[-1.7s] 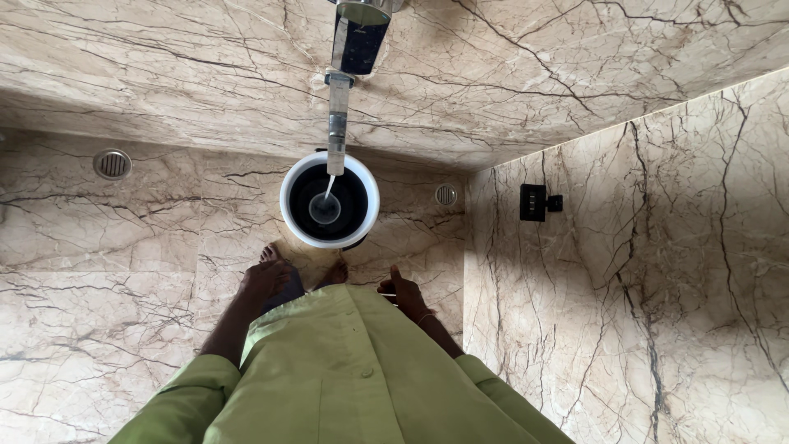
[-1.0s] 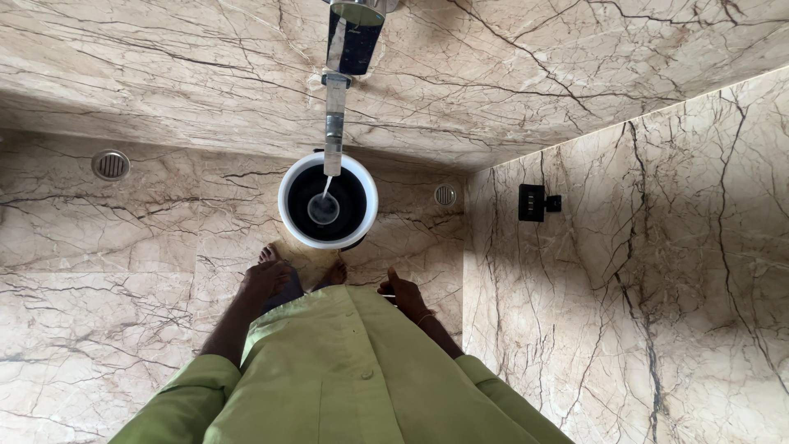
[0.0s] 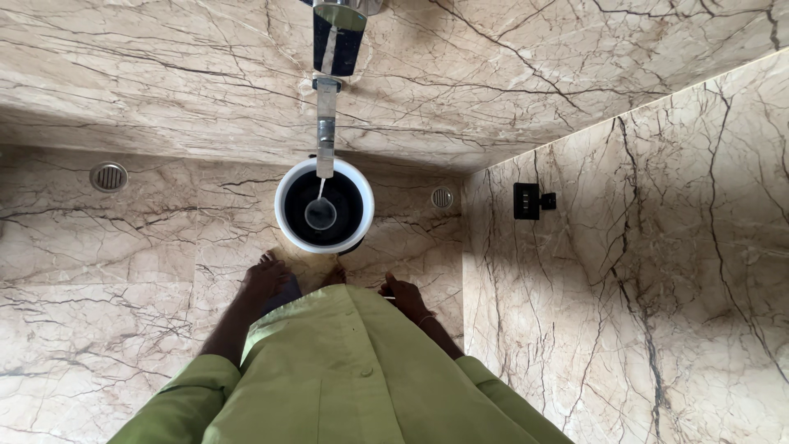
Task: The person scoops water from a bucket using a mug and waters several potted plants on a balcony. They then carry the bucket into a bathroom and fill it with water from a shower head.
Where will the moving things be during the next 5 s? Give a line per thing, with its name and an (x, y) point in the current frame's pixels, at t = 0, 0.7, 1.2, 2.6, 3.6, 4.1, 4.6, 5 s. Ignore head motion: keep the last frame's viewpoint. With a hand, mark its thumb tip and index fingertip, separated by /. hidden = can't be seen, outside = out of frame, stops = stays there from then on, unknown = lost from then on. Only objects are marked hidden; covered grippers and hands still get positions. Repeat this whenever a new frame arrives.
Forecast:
left hand: (282, 260)/(287, 262) (276, 264)/(283, 267) (296, 212)/(300, 207) (332, 35)/(327, 61) (328, 65)/(326, 44) (325, 63)/(323, 62) (317, 80)/(312, 87) (280, 217)/(274, 214)
right hand: (385, 269)/(379, 285) (377, 274)/(375, 288) (381, 267)/(375, 281) (354, 34)/(346, 47) (333, 75)/(338, 70) (331, 69)/(340, 71) (338, 79)/(344, 83) (367, 194)/(370, 204)

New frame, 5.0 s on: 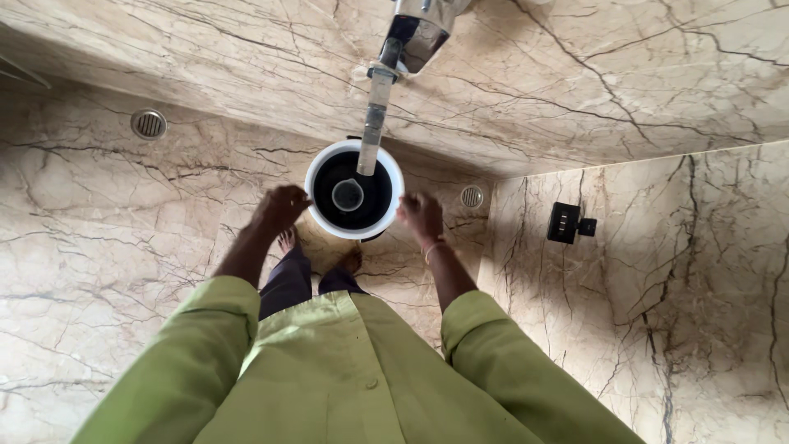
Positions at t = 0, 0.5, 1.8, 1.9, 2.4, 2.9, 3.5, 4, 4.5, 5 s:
black bucket with white rim: (354, 190) (354, 190) (349, 193) (347, 194) (339, 215) (319, 245) (272, 258) (168, 290) outside outside
left hand: (311, 201)/(305, 196) (313, 234)/(306, 229) (317, 221)/(311, 220) (319, 222)/(311, 217) (308, 246)/(303, 243) (293, 288)/(292, 288) (259, 321)/(261, 314) (161, 371)/(173, 368) outside/(13, 442) outside
right hand: (401, 193)/(402, 203) (375, 245)/(377, 250) (368, 224)/(374, 226) (367, 225)/(373, 223) (365, 251)/(369, 248) (362, 277)/(365, 270) (331, 279)/(336, 270) (248, 298)/(253, 287) (31, 344)/(39, 330) outside

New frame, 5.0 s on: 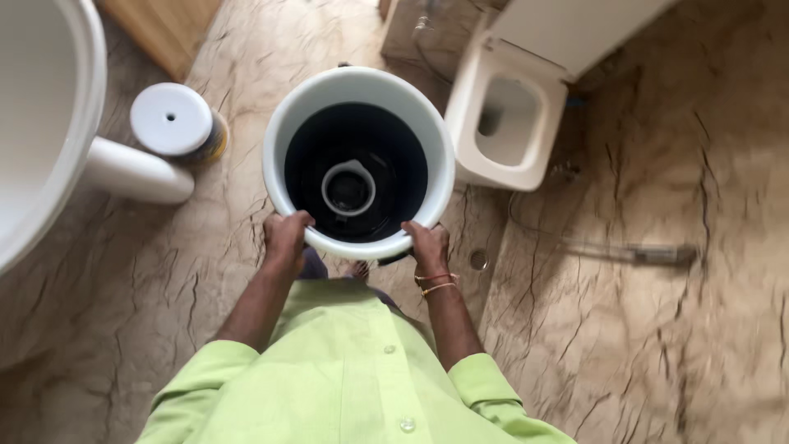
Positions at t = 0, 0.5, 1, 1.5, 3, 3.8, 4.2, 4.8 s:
black bucket with white rim: (357, 164) (318, 66) outside outside outside outside outside outside
left hand: (311, 218)/(306, 220) (273, 116)/(270, 123) outside outside outside outside outside outside
right hand: (404, 231)/(408, 231) (371, 120)/(378, 128) outside/(357, 10) outside outside outside outside outside

